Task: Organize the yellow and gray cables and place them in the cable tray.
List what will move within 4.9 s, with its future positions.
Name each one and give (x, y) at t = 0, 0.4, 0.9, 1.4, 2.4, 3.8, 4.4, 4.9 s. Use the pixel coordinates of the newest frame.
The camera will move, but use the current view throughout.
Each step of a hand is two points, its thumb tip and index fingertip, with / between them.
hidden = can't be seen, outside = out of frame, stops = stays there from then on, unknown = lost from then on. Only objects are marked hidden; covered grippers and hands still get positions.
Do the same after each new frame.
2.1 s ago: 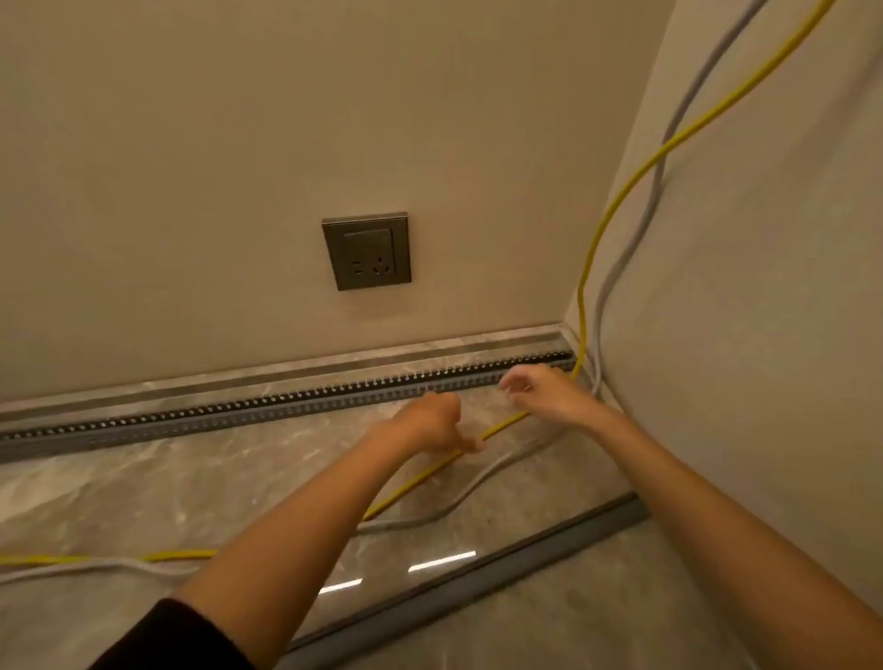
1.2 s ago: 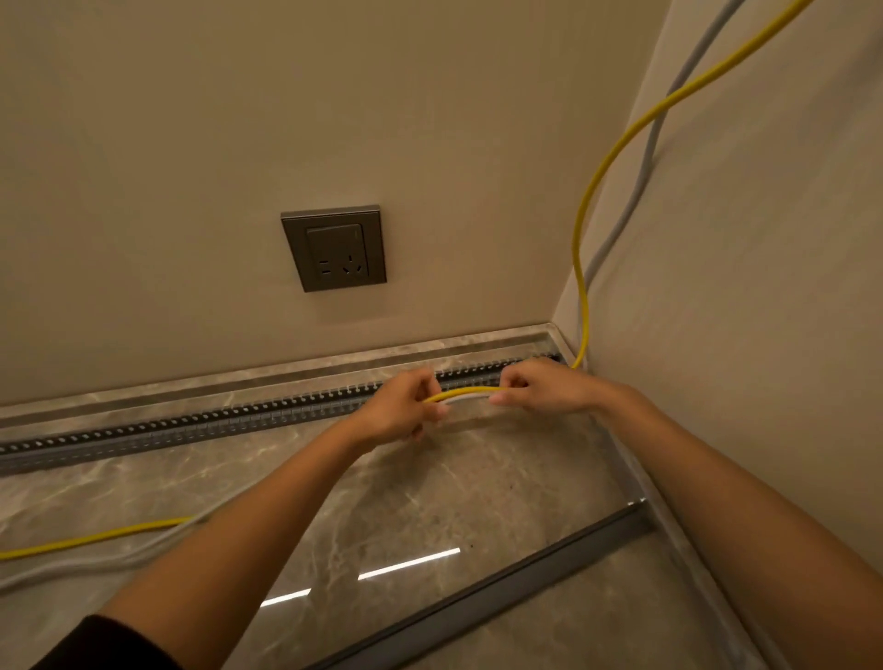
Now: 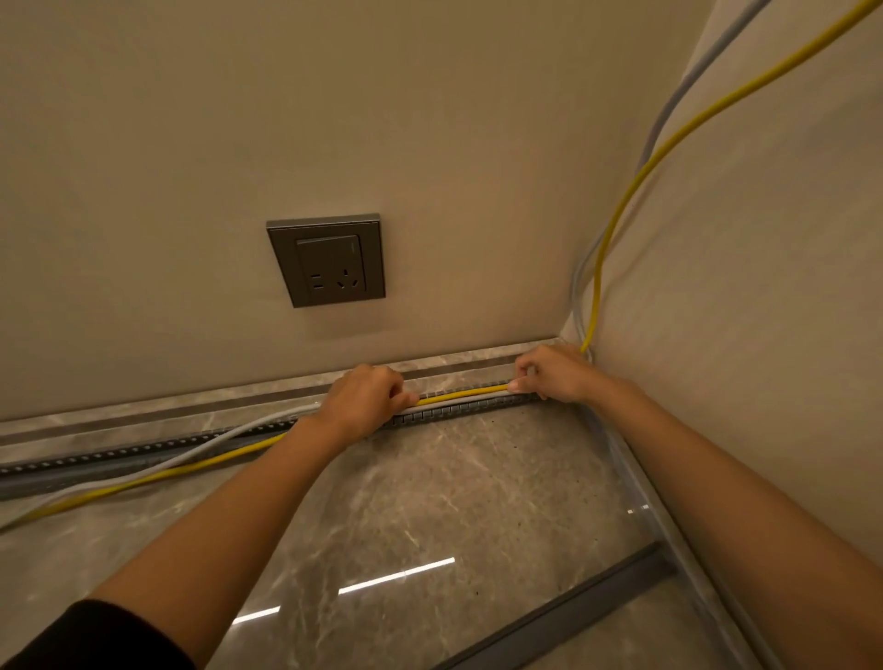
yellow and gray cables: (462, 397) (461, 396) (490, 391) (483, 385) (492, 383) (427, 388) (309, 414) (303, 405)
gray slotted cable tray: (235, 442) (235, 442) (235, 442) (235, 442) (235, 442) (198, 433) (30, 453) (30, 453)
left hand: (416, 390)/(392, 404) (414, 391)/(383, 380) (475, 405)/(466, 378) (441, 404)/(433, 386) (427, 430)/(445, 408) (376, 415)/(383, 393) (258, 417)/(269, 398) (255, 419)/(273, 397)
right hand: (506, 383)/(525, 389) (499, 383)/(534, 361) (519, 373)/(533, 360) (537, 372)/(543, 376) (556, 354)/(549, 356) (481, 397)/(463, 354) (356, 412)/(345, 371) (349, 398)/(356, 382)

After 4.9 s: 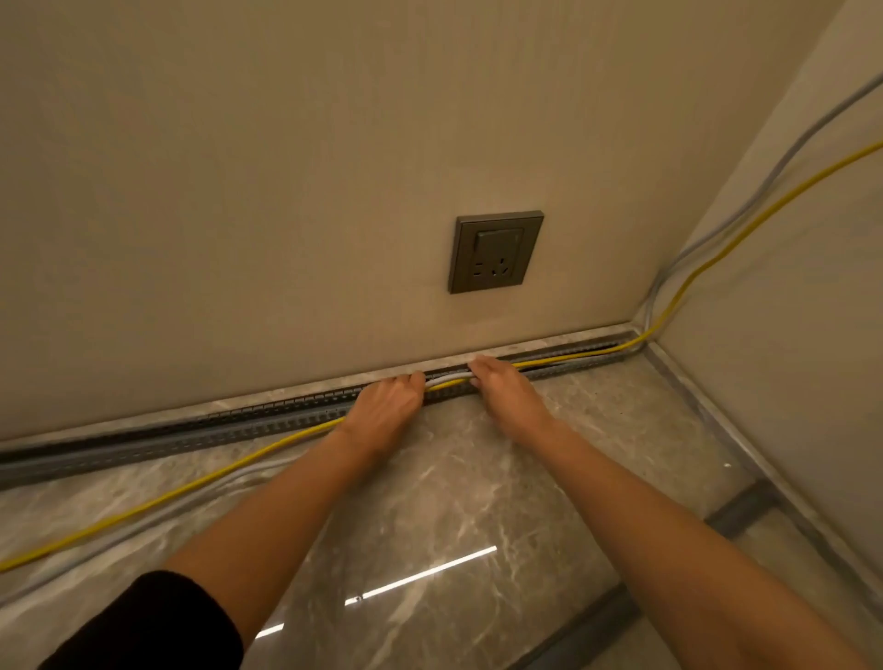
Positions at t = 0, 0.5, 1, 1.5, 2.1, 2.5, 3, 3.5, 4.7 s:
yellow and gray cables: (448, 381) (449, 377) (448, 383) (447, 383) (446, 384) (449, 384) (429, 383) (454, 385) (404, 394)
left hand: (405, 396)/(412, 378) (381, 421)/(392, 411) (402, 431)/(400, 428) (405, 397)/(412, 383) (407, 388)/(406, 390) (409, 388)/(409, 385) (382, 395)/(387, 382) (277, 422)/(285, 402) (232, 450)/(236, 439)
right hand: (476, 376)/(473, 364) (487, 425)/(477, 384) (497, 441)/(478, 397) (483, 414)/(469, 393) (474, 409)/(469, 378) (480, 437)/(477, 408) (458, 382)/(453, 370) (377, 411)/(358, 391) (325, 413)/(330, 406)

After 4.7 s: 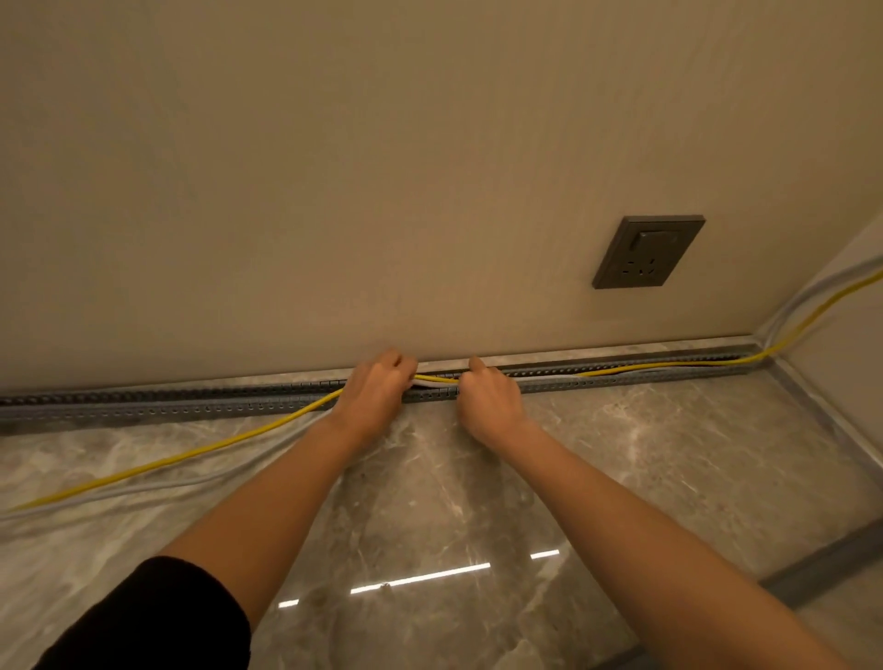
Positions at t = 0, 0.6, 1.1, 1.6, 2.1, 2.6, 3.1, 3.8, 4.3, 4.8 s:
yellow and gray cables: (545, 377) (532, 379) (504, 382) (457, 385) (448, 386) (421, 387) (408, 392) (419, 401) (414, 400) (408, 403)
gray slotted cable tray: (324, 394) (324, 394) (324, 394) (324, 394) (324, 394) (324, 394) (324, 394) (420, 402) stops
left hand: (389, 410)/(396, 400) (394, 391)/(403, 383) (308, 403)/(318, 381) (290, 385)/(309, 363) (281, 398)/(297, 386) (237, 394)/(254, 381) (194, 408)/(198, 396) (213, 420)/(216, 394) (195, 407)/(200, 424) (160, 409)/(172, 404)
right hand: (470, 387)/(469, 382) (459, 405)/(462, 384) (401, 393)/(390, 384) (372, 384)/(369, 377) (360, 390)/(361, 388) (293, 401)/(285, 376) (290, 404)/(285, 378) (322, 459)/(324, 442) (289, 441)/(276, 418) (233, 419)/(228, 406)

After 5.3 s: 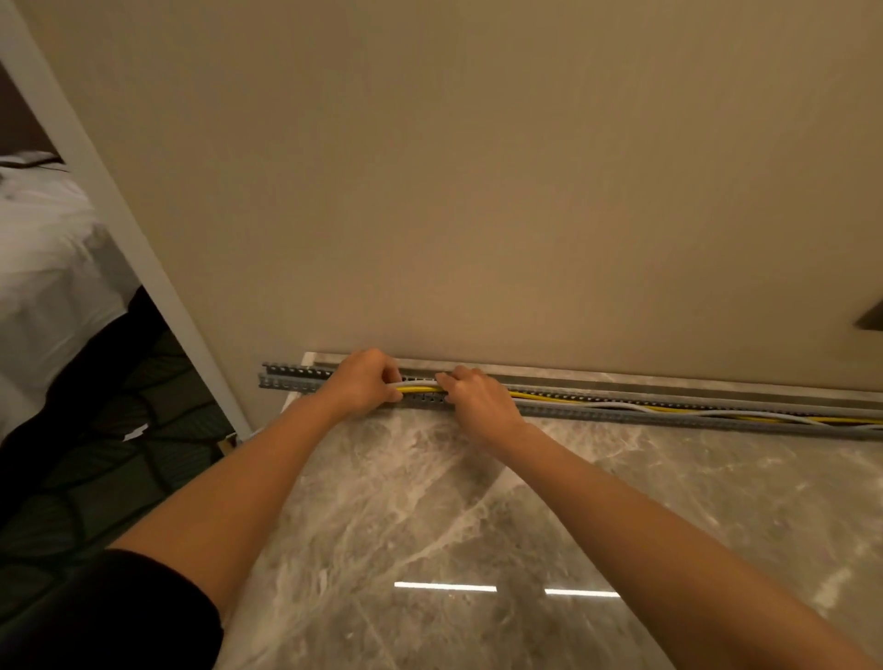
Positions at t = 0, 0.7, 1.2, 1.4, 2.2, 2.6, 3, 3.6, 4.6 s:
yellow and gray cables: (648, 409) (639, 406) (624, 407) (590, 403) (545, 398) (548, 397) (545, 398) (544, 397) (587, 402)
left hand: (399, 395)/(397, 389) (400, 368)/(397, 365) (359, 374)/(361, 341) (328, 383)/(314, 372) (293, 371)/(295, 366) (293, 349)/(310, 343) (274, 360)/(303, 348) (277, 355)/(292, 353) (376, 378)/(377, 368)
right hand: (455, 390)/(439, 369) (456, 401)/(442, 361) (424, 413)/(416, 359) (391, 390)/(377, 358) (398, 381)/(372, 359) (400, 378)/(385, 368) (402, 379)/(379, 359) (406, 380)/(374, 356) (443, 392)/(435, 384)

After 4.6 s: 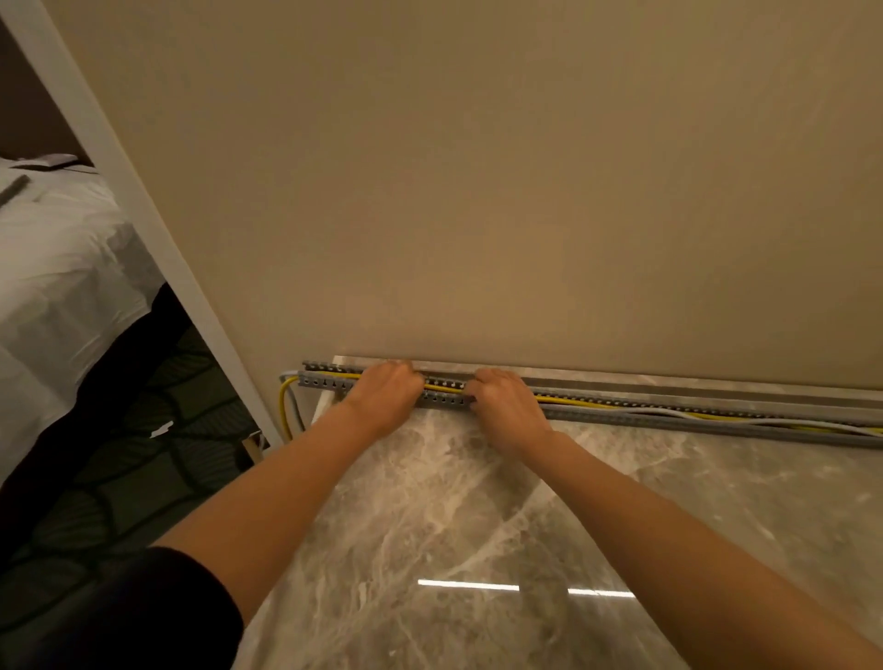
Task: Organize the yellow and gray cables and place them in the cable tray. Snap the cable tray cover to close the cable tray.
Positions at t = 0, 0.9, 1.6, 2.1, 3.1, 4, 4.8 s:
yellow and gray cables: (635, 410) (757, 421) (780, 423) outside outside stops
gray cable tray cover: hidden outside outside outside outside (799, 393) (848, 421)
left hand: (408, 383)/(409, 372) (631, 412)/(638, 405) (791, 424)/(771, 412) outside/(882, 419) outside (859, 421)/(810, 382) outside/(882, 404)
right hand: (477, 397)/(468, 389) (688, 481)/(674, 441) (843, 438)/(806, 413) outside outside outside outside

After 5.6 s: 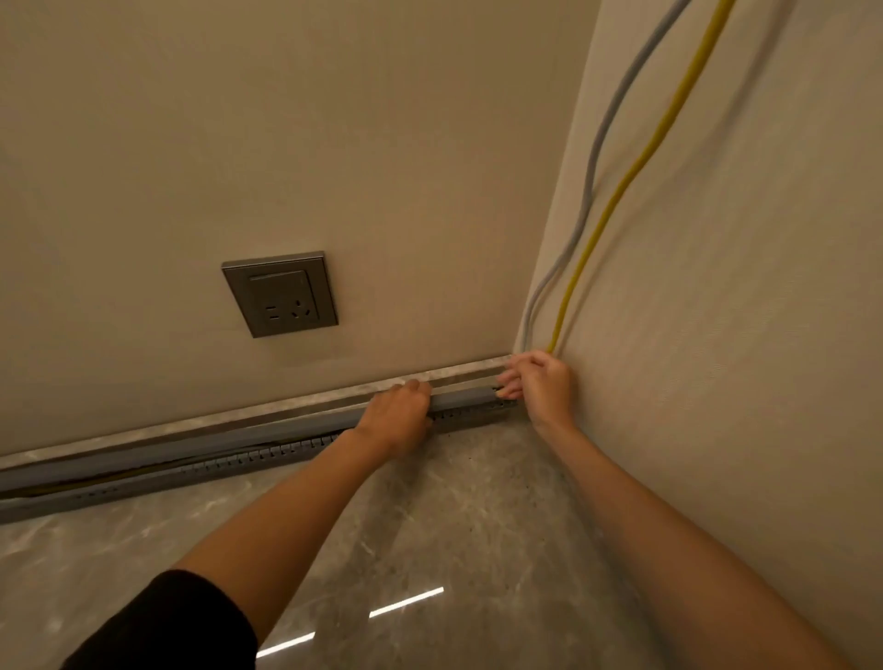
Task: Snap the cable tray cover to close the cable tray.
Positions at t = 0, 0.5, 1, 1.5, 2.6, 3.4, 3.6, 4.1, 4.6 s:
yellow and gray cables: (559, 318) (534, 293) stops
gray slotted cable tray: (241, 461) (242, 450) (242, 438) (236, 435) (191, 438) (239, 424) (216, 436) (237, 429) (247, 428)
gray cable tray cover: (248, 438) (225, 442) (207, 438) (216, 435) (221, 406) (251, 421) (242, 424) (253, 416) (263, 417)
left hand: (429, 413)/(425, 390) (415, 407)/(410, 395) (418, 399)/(410, 382) (416, 397)/(404, 375) (414, 339)/(416, 335) (465, 354)/(450, 380) (471, 357)/(454, 375) (454, 359)/(456, 372) (460, 369)/(449, 375)
right hand: (517, 361)/(505, 371) (487, 356)/(489, 367) (488, 357)/(498, 367) (496, 352)/(501, 361) (489, 374)/(489, 359) (495, 366)/(496, 358) (494, 370)/(494, 356) (494, 368)/(496, 361) (491, 370)/(492, 367)

